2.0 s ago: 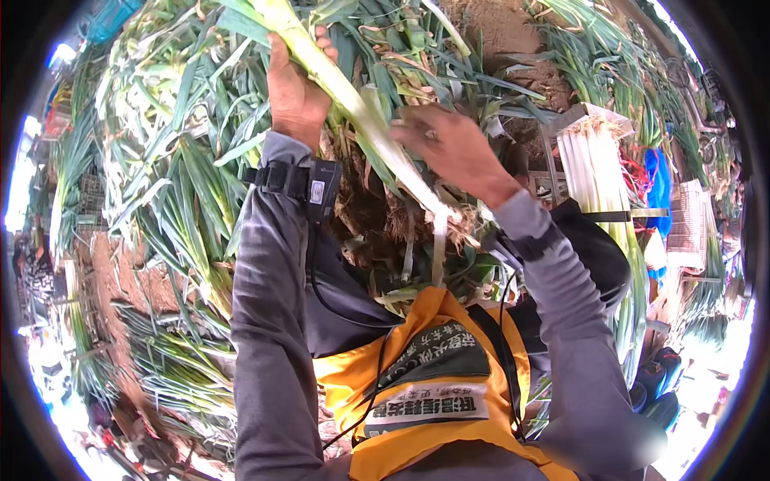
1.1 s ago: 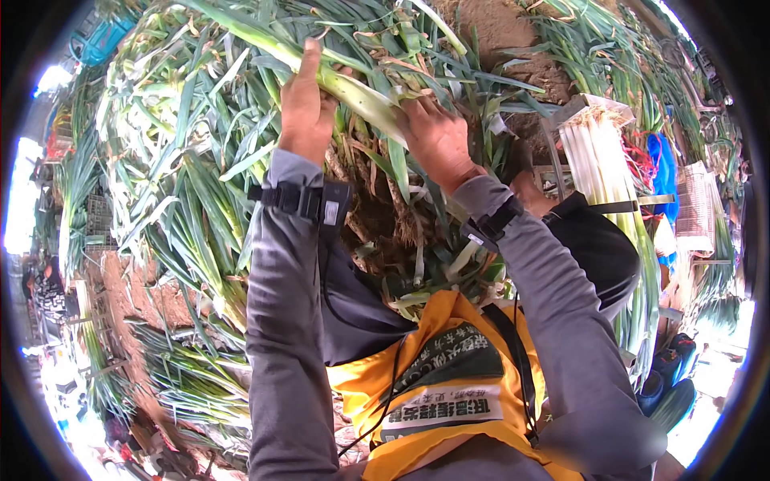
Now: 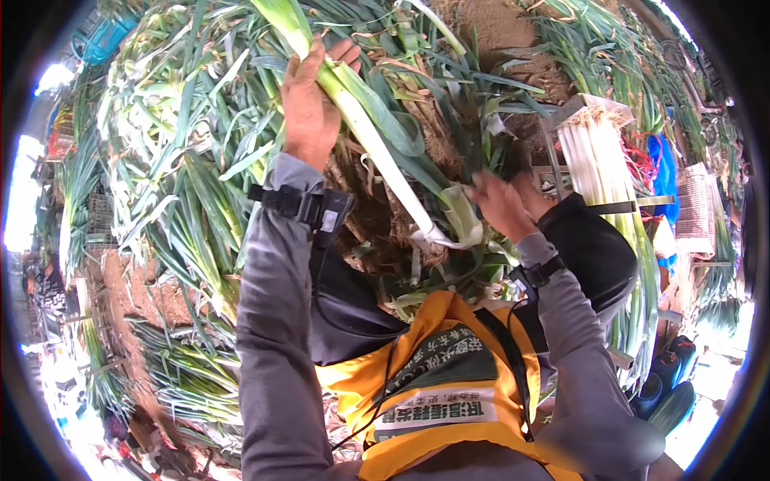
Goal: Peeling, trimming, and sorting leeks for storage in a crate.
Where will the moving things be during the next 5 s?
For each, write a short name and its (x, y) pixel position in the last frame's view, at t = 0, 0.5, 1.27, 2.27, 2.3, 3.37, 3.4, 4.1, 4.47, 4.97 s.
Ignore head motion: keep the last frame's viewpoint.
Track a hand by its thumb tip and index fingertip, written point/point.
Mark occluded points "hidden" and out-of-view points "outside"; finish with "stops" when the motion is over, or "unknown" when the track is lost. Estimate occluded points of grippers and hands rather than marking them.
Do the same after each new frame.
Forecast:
long leek with white stalk: (349, 108) (370, 107) (371, 93) (352, 105) (356, 103) (345, 111) (346, 111) (313, 87) (314, 97) (317, 104)
left hand: (317, 46)/(322, 38) (336, 50)/(358, 42) (332, 43)/(353, 33) (318, 39)/(314, 30) (322, 39)/(317, 29) (275, 41)/(257, 31) (273, 40)/(254, 31) (251, 49)/(255, 48) (250, 56)/(254, 57) (234, 59)/(247, 55)
right hand: (472, 193)/(478, 182) (366, 78)/(369, 67) (358, 90)/(372, 65) (509, 94)/(505, 85) (517, 99)/(510, 86) (462, 243)/(462, 232) (467, 262)/(465, 248) (390, 149)/(385, 136) (424, 226)/(424, 223) (444, 214)/(455, 185)

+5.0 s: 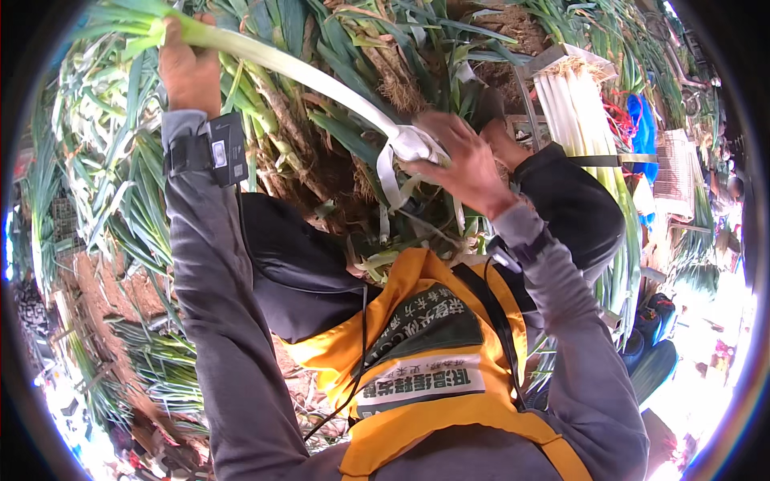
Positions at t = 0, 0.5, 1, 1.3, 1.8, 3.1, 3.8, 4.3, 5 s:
long leek with white stalk: (265, 57) (247, 75) (264, 86) (260, 75) (229, 61) outside (741, 218) (628, 193) (628, 188)
left hand: (172, 22)/(187, 16) (196, 52)/(201, 52) (200, 48)/(215, 52) (186, 46)/(204, 46) (153, 71)/(172, 62) (266, 1)/outside (415, 45)/(419, 52) (396, 74)/(398, 79) (434, 103)/(434, 108)
right hand: (412, 165)/(422, 133) (346, 158)/(361, 127) (373, 173)/(395, 171) (458, 233)/(480, 242) (349, 129)/(353, 102) (485, 8)/(468, 7) (733, 209)/(741, 206) (625, 214)/(634, 210) (626, 207)/(633, 209)

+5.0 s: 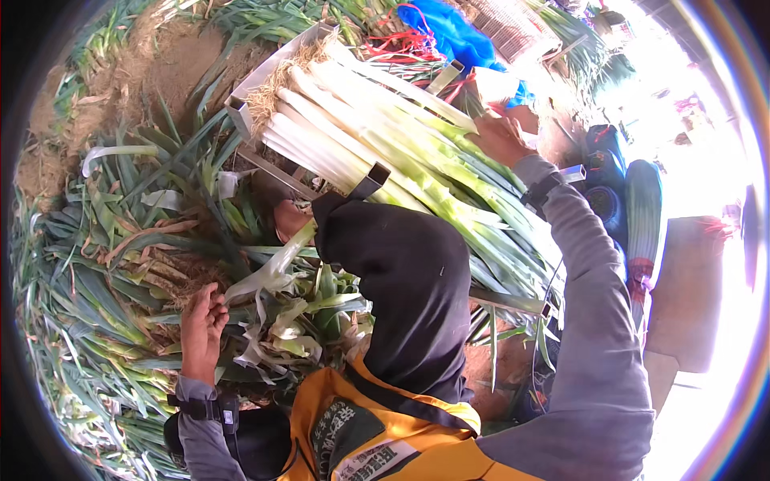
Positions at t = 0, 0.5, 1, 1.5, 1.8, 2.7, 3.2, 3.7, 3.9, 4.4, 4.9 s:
bunch of leek peelings and leaves: (295, 319) (295, 319) (295, 319) (299, 314) (305, 287) (293, 303) (316, 264) (255, 243) (205, 207) (265, 252) hidden
left hand: (205, 293)/(213, 287) (213, 294)/(223, 290) (156, 301)/(167, 290) (124, 347)/(129, 328) (192, 345)/(213, 347) (331, 333)/(318, 347) (344, 311)/(338, 302) (296, 290)/(291, 284) (236, 272)/(232, 254) (257, 294)/(257, 280) unknown
right hand: (469, 138)/(479, 130) (460, 138)/(476, 135) (460, 101)/(453, 85) (300, 325)/(254, 297) (293, 279)/(271, 235) (281, 293)/(278, 254) (312, 279)/(317, 258) (269, 268)/(269, 248) (170, 297)/(162, 251) (231, 337)/(234, 325) unknown

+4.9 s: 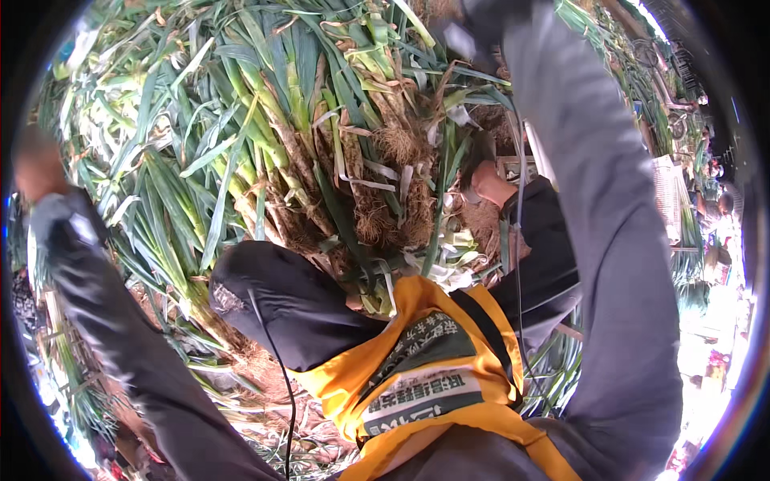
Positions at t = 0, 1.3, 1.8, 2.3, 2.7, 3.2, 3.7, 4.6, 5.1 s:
leek with broad green leaves: (375, 78) (389, 85) (383, 95) (367, 73) (367, 75) (304, 72) (308, 83) (315, 71) (362, 83)
right hand: outside (415, 168)/(420, 163) (492, 258)/(480, 242) (455, 233)/(457, 213) (375, 55)/(381, 56) (436, 195)/(444, 187) (391, 163)/(385, 148) (350, 118)/(351, 105) (365, 53)/(365, 56)

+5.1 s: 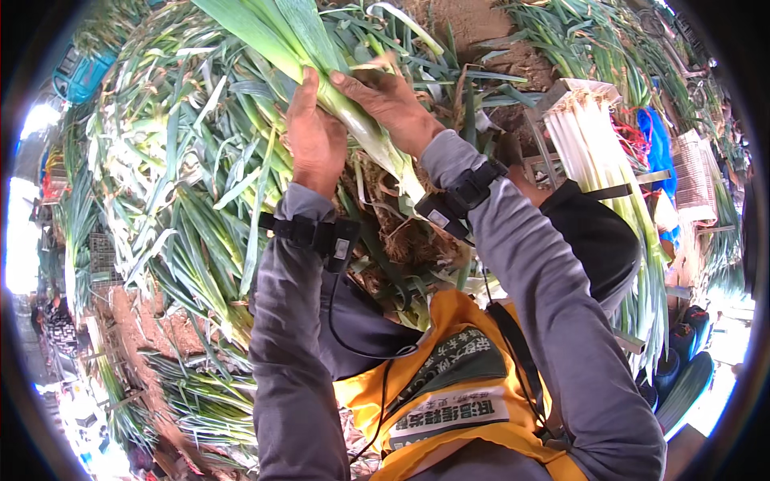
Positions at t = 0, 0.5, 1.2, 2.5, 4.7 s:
leek with broad green leaves: (343, 108) (357, 117) (309, 114) (281, 136) (279, 133)
left hand: (303, 73)/(325, 63) (312, 62)/(334, 56) (271, 64)/(297, 51) (190, 98)/(211, 87) (192, 112)/(220, 89)
right hand: (339, 78)/(347, 79) (341, 87)/(350, 76) (408, 141)/(408, 139) (436, 242)/(437, 209) (455, 231)/(453, 222)

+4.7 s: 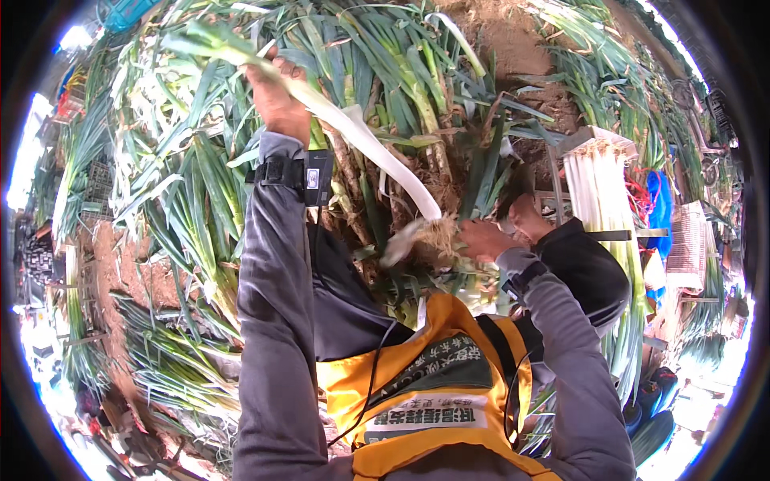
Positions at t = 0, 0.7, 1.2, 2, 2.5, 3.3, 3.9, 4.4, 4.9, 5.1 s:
leek with broad green leaves: (319, 106) (313, 105) (312, 87) (403, 68) (699, 135) (627, 247) (621, 241) hidden hidden hidden
left hand: (240, 62)/(274, 48) (230, 44)/(273, 23) (237, 72)/(258, 62) (426, 80)/(431, 79) (424, 94)/(430, 96) (434, 144)/(435, 147) (454, 163)/(449, 164) (399, 74)/(399, 79) (373, 97)/(397, 89) (325, 72)/(334, 78)
right hand: (459, 242)/(459, 233) (512, 137)/(486, 128) (478, 257)/(480, 239) (462, 73)/(451, 75) unknown

